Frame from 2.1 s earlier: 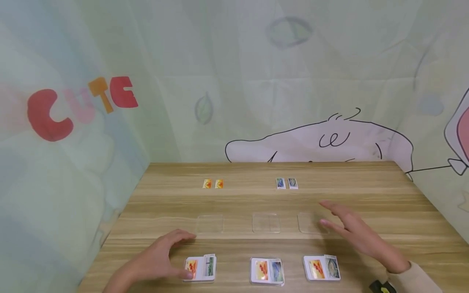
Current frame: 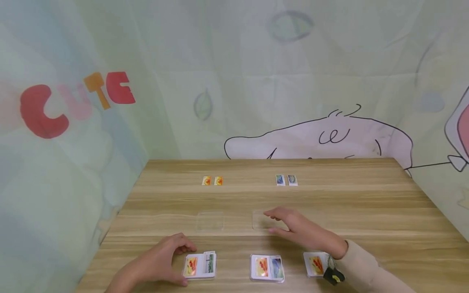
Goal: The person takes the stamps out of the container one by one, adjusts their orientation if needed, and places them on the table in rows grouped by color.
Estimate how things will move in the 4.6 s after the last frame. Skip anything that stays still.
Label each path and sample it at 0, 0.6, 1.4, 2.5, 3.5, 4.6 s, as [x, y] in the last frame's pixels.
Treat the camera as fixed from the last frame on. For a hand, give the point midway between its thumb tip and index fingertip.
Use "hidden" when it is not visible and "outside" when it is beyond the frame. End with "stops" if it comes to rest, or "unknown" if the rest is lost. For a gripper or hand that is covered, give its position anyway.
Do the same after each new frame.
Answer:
right hand: [258, 219] [248, 222] [233, 229] [215, 236] [206, 241] [202, 250]

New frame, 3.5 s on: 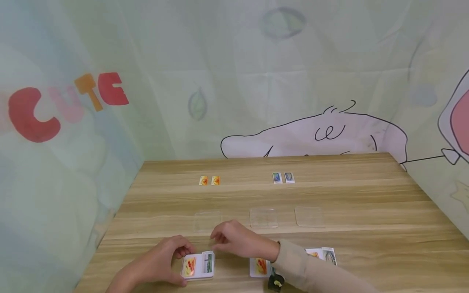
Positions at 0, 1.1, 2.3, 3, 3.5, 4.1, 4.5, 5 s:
right hand: [204, 242] [200, 250] [198, 255] [196, 257] [197, 256] [197, 255] [198, 253] [199, 249]

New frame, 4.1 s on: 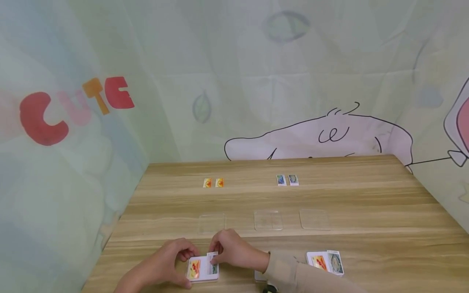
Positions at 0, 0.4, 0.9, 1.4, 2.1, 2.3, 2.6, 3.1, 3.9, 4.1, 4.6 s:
green and white landscape stamp: [213, 263] [214, 261] [215, 261] [215, 260] [218, 255] [221, 253] [222, 251] [226, 245] [234, 237] [235, 235] [242, 233]
right hand: [202, 257] [203, 255] [204, 251] [206, 249] [210, 244] [212, 242] [213, 240] [217, 234] [225, 226] [226, 225] [233, 222]

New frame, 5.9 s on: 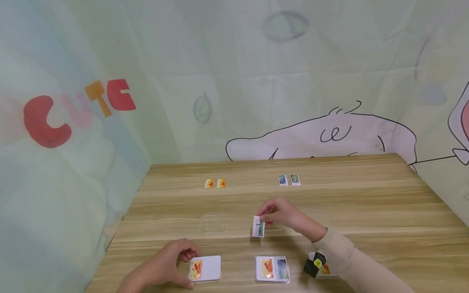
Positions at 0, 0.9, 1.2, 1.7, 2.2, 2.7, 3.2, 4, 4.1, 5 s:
green and white landscape stamp: [259, 226] [266, 223] [270, 222] [274, 220] [281, 217] [286, 215] [290, 214] [298, 208] [299, 207] [307, 202]
right hand: [250, 216] [257, 213] [261, 212] [265, 211] [272, 207] [277, 205] [281, 203] [288, 198] [289, 198] [297, 192]

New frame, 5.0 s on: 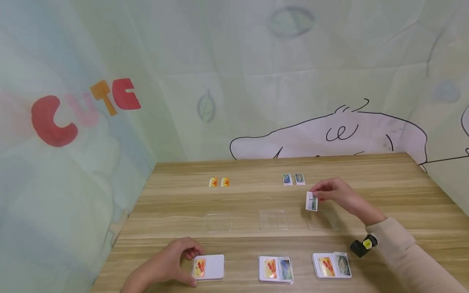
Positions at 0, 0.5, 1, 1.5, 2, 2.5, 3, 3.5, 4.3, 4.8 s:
green and white landscape stamp: [311, 202] [315, 198] [316, 193] [317, 191] [317, 188] [316, 185] [315, 182] [316, 182] [315, 180] [313, 179]
right hand: [301, 192] [304, 189] [306, 185] [306, 183] [307, 180] [306, 177] [305, 174] stops

